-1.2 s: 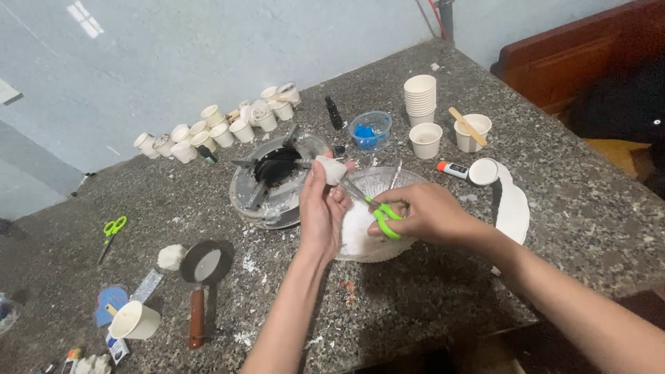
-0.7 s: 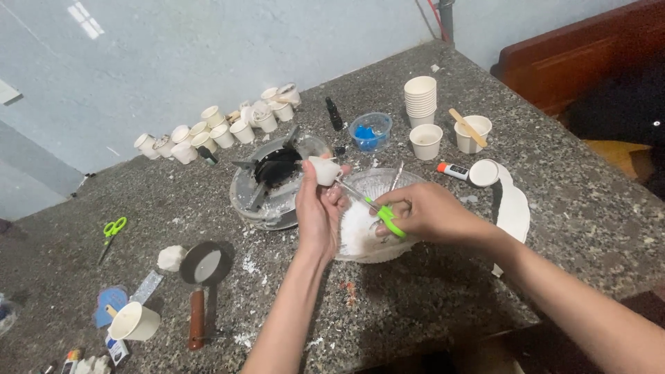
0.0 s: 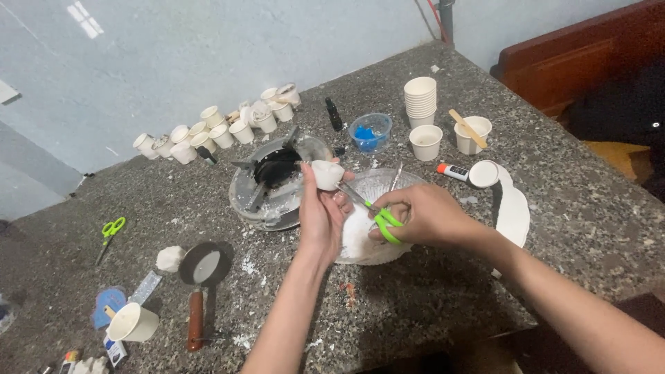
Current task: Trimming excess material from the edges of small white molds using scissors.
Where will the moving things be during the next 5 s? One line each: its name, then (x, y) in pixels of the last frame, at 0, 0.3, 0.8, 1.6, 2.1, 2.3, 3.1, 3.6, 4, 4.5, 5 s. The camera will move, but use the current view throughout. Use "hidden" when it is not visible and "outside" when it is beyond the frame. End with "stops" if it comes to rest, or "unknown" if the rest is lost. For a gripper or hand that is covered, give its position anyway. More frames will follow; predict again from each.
small white mold: (327, 175) (333, 174) (326, 174) (327, 174) (319, 176) (319, 177) (323, 178) (318, 179) (321, 178) (310, 181) (324, 176)

